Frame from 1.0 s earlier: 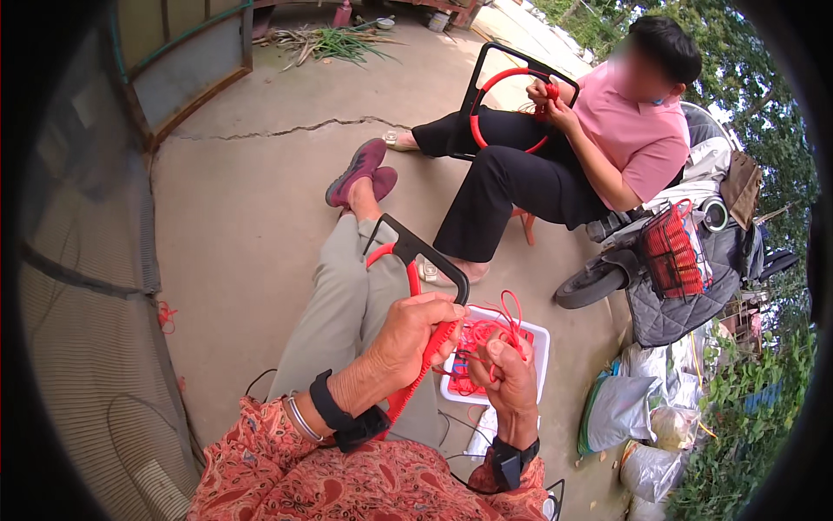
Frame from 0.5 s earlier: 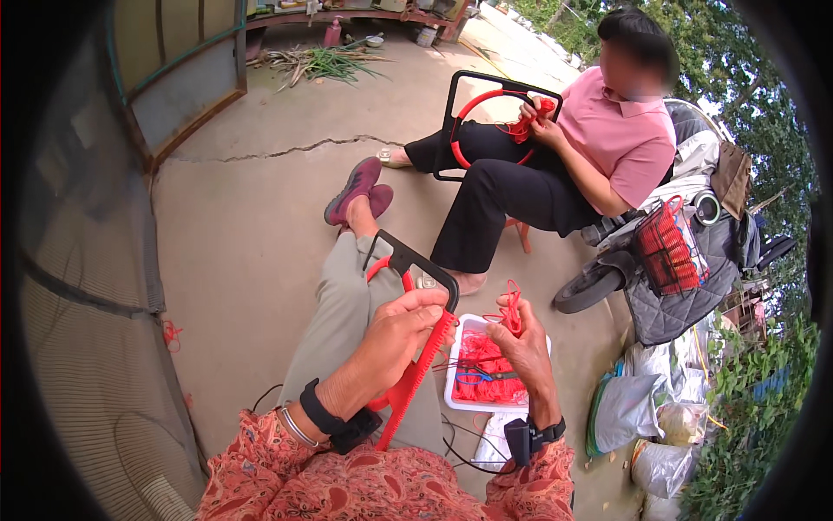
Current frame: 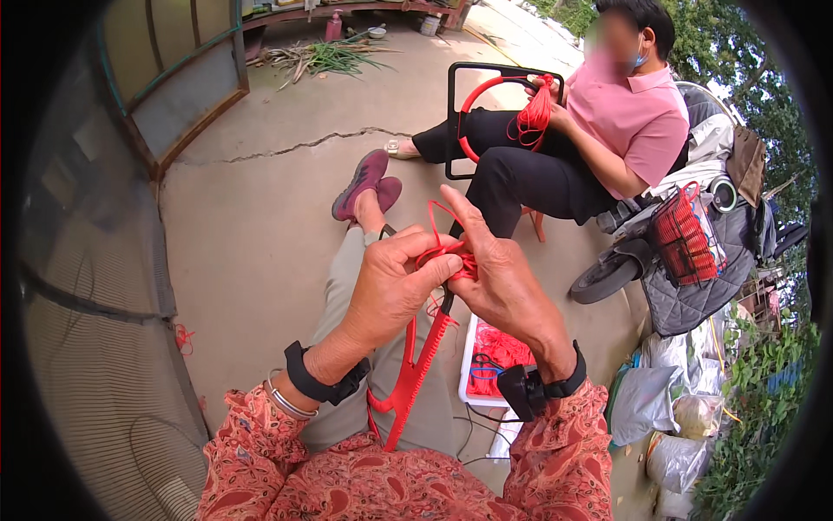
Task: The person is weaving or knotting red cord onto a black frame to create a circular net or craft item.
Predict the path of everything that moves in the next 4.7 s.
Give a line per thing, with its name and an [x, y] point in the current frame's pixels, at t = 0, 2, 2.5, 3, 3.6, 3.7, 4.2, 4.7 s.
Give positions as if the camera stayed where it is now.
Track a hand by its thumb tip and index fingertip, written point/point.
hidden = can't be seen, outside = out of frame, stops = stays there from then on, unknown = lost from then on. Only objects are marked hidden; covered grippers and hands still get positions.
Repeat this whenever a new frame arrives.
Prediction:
loose bundle of red cord: [453, 260] [593, 374] [516, 322] [576, 372] [655, 407] [645, 401] [508, 355] [530, 385]
left hand: [453, 261]/[453, 242] [460, 321]/[470, 319] [461, 321]/[468, 313] stops
right hand: [453, 268]/[456, 185] [601, 375]/[595, 371] [492, 329]/[481, 329] [551, 375]/[544, 376] [652, 399]/[650, 405] [632, 392]/[629, 394] [485, 341]/[486, 327] [503, 387]/[501, 383]

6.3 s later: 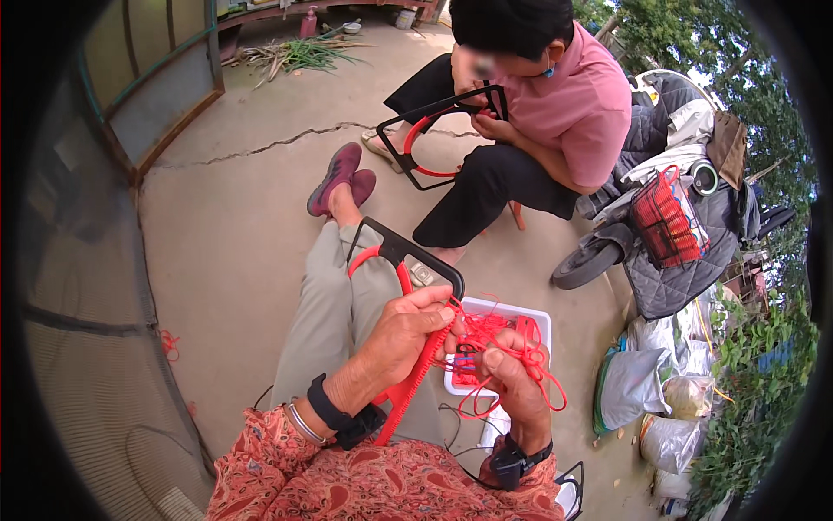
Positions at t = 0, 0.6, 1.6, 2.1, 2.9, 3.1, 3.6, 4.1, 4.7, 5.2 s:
black frame partly wrapped in red cord: [405, 323] [402, 320] [397, 326] [394, 320] [386, 320] [379, 322] [378, 330] [402, 326] stops
loose bundle of red cord: [523, 359] [460, 361] [492, 319] [440, 261] [397, 281] [396, 275] [646, 242] [664, 345] [473, 300] [567, 337]
left hand: [448, 309]/[458, 298] [446, 320]/[446, 317] [412, 251]/[411, 268] [413, 296]/[407, 292] [385, 274]/[373, 267] [383, 269]/[372, 261] [371, 245]/[379, 248] [435, 315]/[441, 303] [440, 294]/[440, 284] [436, 294]/[428, 287]
right hand: [491, 352]/[492, 363] [414, 359]/[430, 375] [486, 298]/[479, 316] [446, 251]/[434, 263] [455, 305]/[437, 295] [469, 290]/[469, 268] [657, 262]/[648, 246] [682, 340]/[677, 335] [458, 308]/[456, 303] [555, 335]/[556, 342]

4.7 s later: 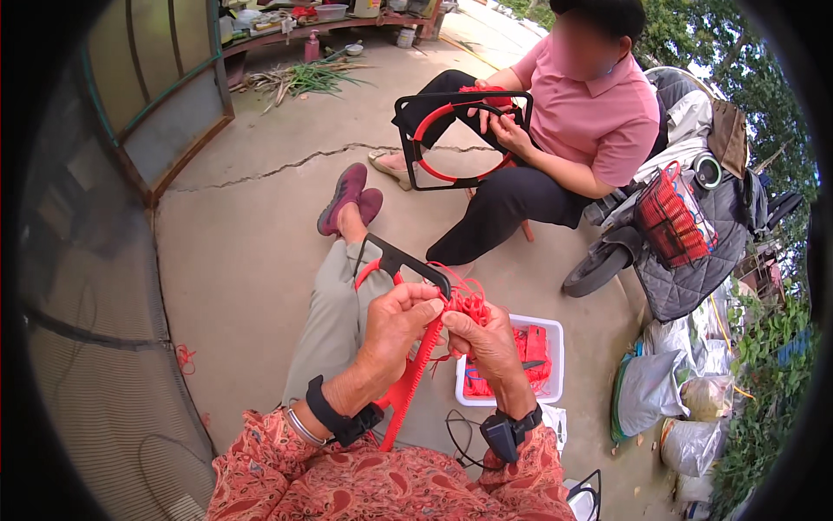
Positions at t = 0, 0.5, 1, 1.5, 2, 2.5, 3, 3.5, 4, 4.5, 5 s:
loose bundle of red cord: [467, 306] [573, 342] [588, 353] [515, 326] [496, 324] [537, 326] [476, 321] [501, 331] [472, 299] [441, 276] [484, 308]
left hand: [435, 301]/[436, 293] [431, 302]/[424, 296] [438, 304]/[444, 302] [446, 305]/[450, 303] [442, 307]/[450, 303] [431, 300]/[441, 300] [429, 301]/[438, 296] [436, 312]/[442, 310] [419, 301]/[432, 311] [426, 305]/[440, 306] [417, 296]/[429, 300]
right hand: [453, 314]/[452, 310] [559, 340]/[562, 348] [584, 345]/[585, 357] [509, 323]/[500, 322] [477, 329]/[474, 328] [521, 320]/[511, 323] [449, 324]/[450, 318] [479, 334]/[483, 332] [452, 304]/[446, 292] [420, 280]/[419, 290] [461, 305]/[449, 307]

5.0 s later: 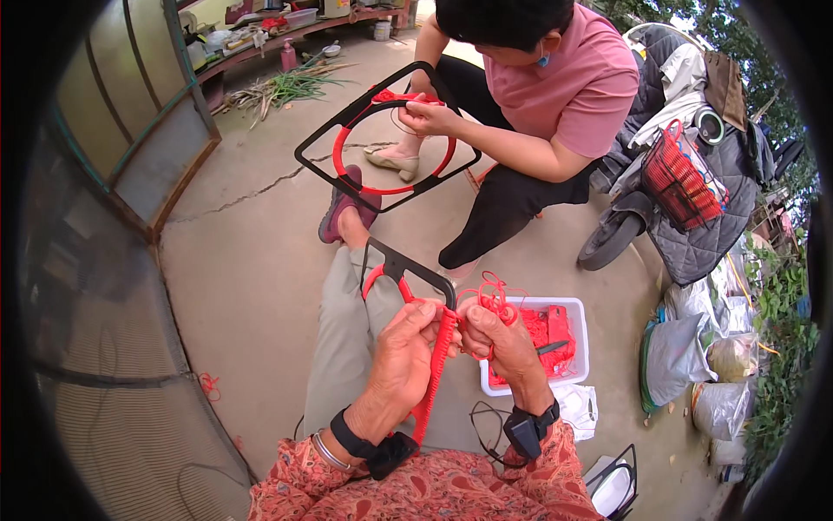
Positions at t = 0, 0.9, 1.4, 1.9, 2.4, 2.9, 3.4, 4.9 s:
loose bundle of red cord: [496, 306] [491, 305] [488, 303] [494, 308] [494, 324] [594, 322] [535, 322] [408, 272]
left hand: [424, 305]/[438, 305] [428, 302]/[439, 302] [429, 306]/[441, 307] [443, 320]/[444, 307] [445, 318]/[444, 306] [435, 317]/[436, 302] [439, 306]/[447, 303] [406, 263]/[408, 249]
right hand: [472, 307]/[460, 310] [472, 314]/[467, 323] [471, 320]/[470, 324] [467, 324]/[471, 328] [463, 335]/[466, 331] [578, 318]/[579, 329] [514, 318]/[507, 321] [409, 281]/[389, 229]

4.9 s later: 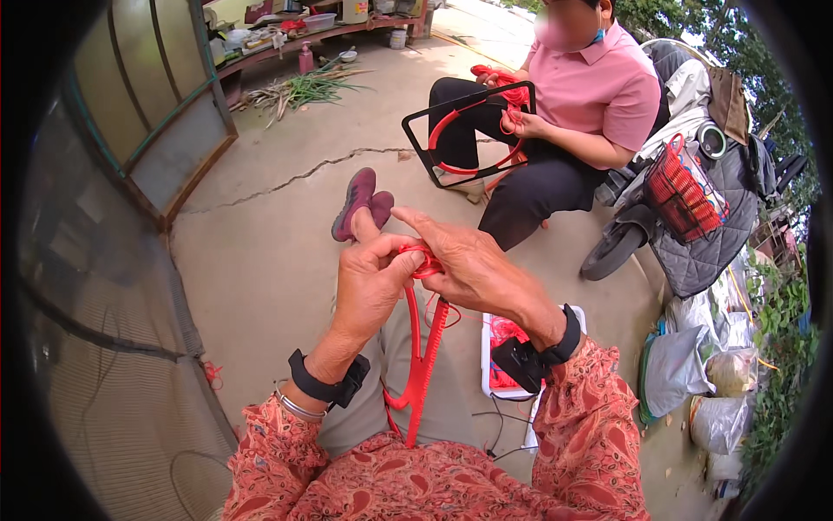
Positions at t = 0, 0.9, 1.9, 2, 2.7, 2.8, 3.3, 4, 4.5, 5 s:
loose bundle of red cord: [422, 260] [529, 296] [488, 311] [495, 313] [505, 308] [487, 305] [536, 328] [546, 322] [606, 355] [497, 309]
left hand: [420, 252]/[422, 241] [444, 308]/[447, 304] [447, 306]/[456, 301] [447, 308]/[455, 302] [448, 309]/[455, 298] [447, 308]/[453, 297] [439, 306]/[446, 293] [442, 307]/[451, 294] [442, 305]/[452, 294] [457, 303]/[465, 292]
right hand: [422, 269]/[407, 220] [537, 285]/[527, 285] [471, 316]/[463, 313] [480, 319]/[472, 316] [492, 309]/[486, 297] [469, 303]/[466, 297] [518, 321]/[515, 314] [525, 324]/[530, 317] [620, 340]/[618, 345] [484, 306]/[475, 302]

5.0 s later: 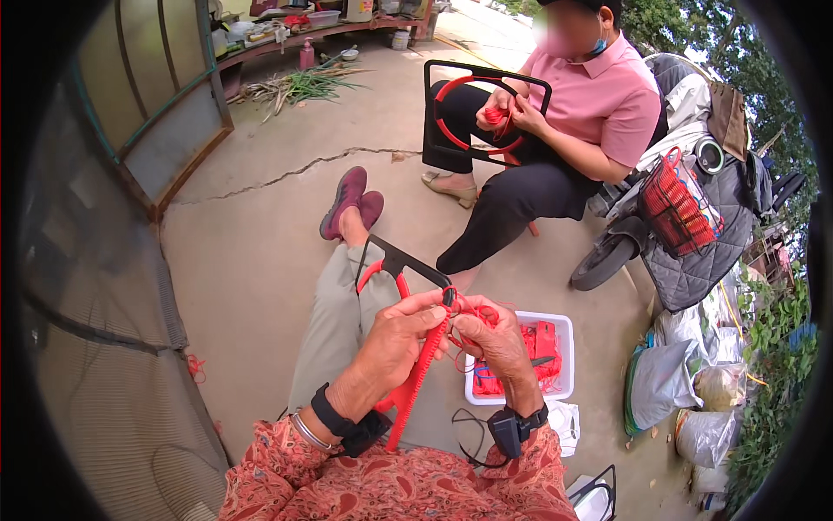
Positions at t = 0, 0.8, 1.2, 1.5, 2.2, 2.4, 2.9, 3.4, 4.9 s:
loose bundle of red cord: [479, 315] [470, 357] [520, 302] [502, 256] [396, 243] [388, 270] [406, 285] [640, 317] [589, 355]
left hand: [437, 308]/[447, 296] [426, 302]/[447, 307] [416, 300]/[427, 298] [397, 269]/[401, 254] [391, 235]/[394, 227] [390, 267]/[393, 258] [413, 313]/[422, 299] [431, 308]/[444, 303] [428, 307]/[433, 302]
right hand: [466, 311]/[457, 307] [458, 351]/[459, 365] [495, 293]/[496, 293] [492, 225]/[485, 216] [430, 236]/[418, 222] [463, 272]/[453, 273] [438, 300]/[430, 286] [658, 291]/[651, 288] [588, 340]/[586, 344]

